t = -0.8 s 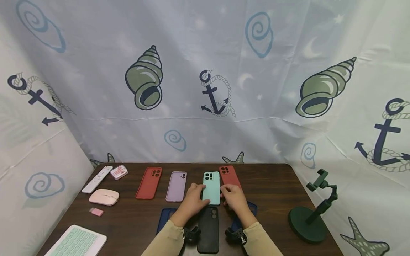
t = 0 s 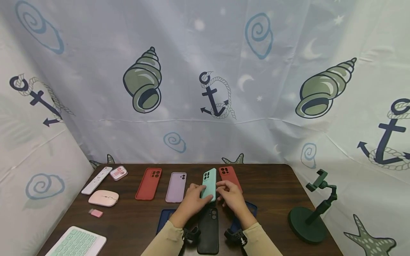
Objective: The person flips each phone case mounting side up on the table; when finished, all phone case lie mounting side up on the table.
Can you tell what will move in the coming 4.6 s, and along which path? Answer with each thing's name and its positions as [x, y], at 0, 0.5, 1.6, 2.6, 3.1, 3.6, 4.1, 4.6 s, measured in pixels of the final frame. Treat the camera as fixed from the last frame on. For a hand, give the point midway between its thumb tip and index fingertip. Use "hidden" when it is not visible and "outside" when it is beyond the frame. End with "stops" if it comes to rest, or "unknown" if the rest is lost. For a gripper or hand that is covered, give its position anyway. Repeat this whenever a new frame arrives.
left hand: [204, 190] [206, 189] [196, 186] [195, 191] [200, 188] [218, 183] [223, 186] [226, 192]
right hand: [212, 186] [208, 188] [207, 195] [207, 195] [211, 190] [223, 184] [236, 182] [235, 186]

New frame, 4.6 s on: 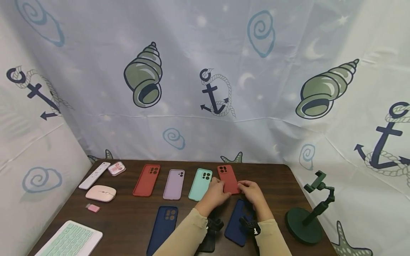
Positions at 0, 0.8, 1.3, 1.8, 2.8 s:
left hand: [223, 189] [225, 189] [227, 187] [224, 181] [216, 183]

